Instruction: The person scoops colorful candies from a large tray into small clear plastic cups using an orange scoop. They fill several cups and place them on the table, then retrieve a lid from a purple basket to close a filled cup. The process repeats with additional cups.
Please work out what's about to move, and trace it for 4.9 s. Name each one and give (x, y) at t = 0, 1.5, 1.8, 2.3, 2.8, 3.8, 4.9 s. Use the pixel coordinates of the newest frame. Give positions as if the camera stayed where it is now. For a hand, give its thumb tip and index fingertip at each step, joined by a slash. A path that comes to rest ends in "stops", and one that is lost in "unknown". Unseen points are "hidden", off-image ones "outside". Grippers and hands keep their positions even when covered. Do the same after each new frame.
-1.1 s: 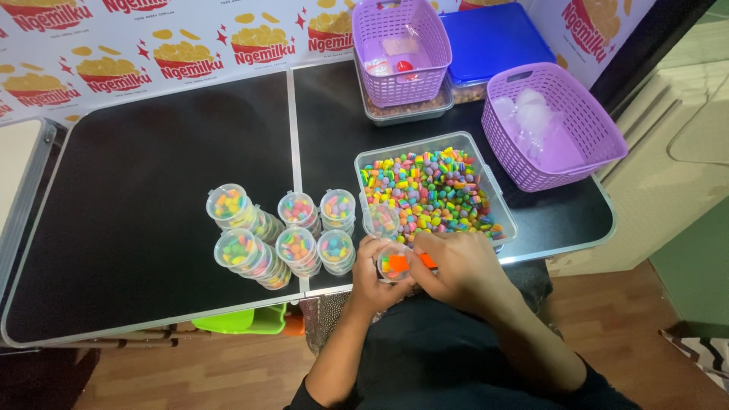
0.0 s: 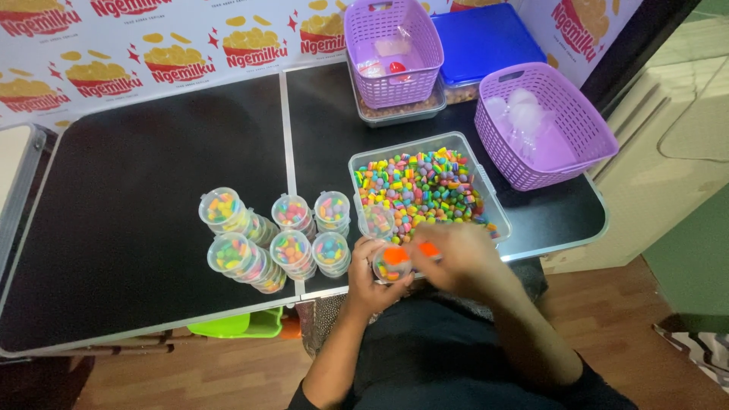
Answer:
orange plastic scoop: (407, 254) (438, 199) (438, 195) (433, 198) (434, 200) (420, 191) (426, 193)
right hand: (410, 249)/(420, 248) (442, 205)/(445, 207) (445, 201)/(441, 197) (439, 202)/(433, 201) (442, 201)/(439, 199) (428, 194)/(425, 198) (430, 195)/(431, 200)

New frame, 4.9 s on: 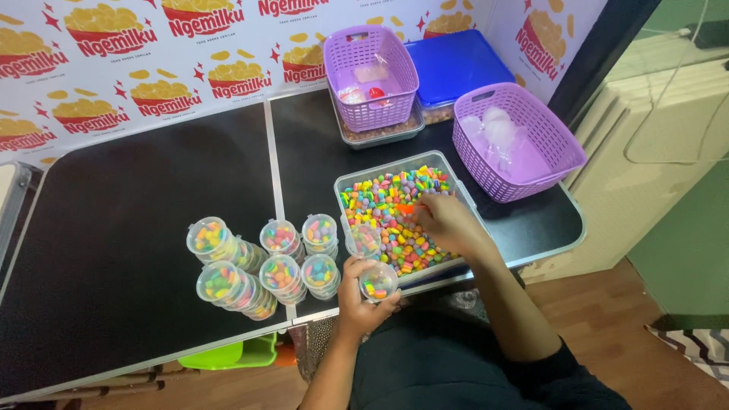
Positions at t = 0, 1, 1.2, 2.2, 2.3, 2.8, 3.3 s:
orange plastic scoop: (410, 210) (418, 234) (410, 260) (400, 282) (400, 272) (428, 226) (436, 221)
right hand: (414, 211)/(416, 215) (426, 228)/(431, 241) (416, 257)/(415, 263) (412, 282)/(405, 281) (418, 267)/(409, 270) (432, 223)/(432, 220) (441, 213)/(443, 218)

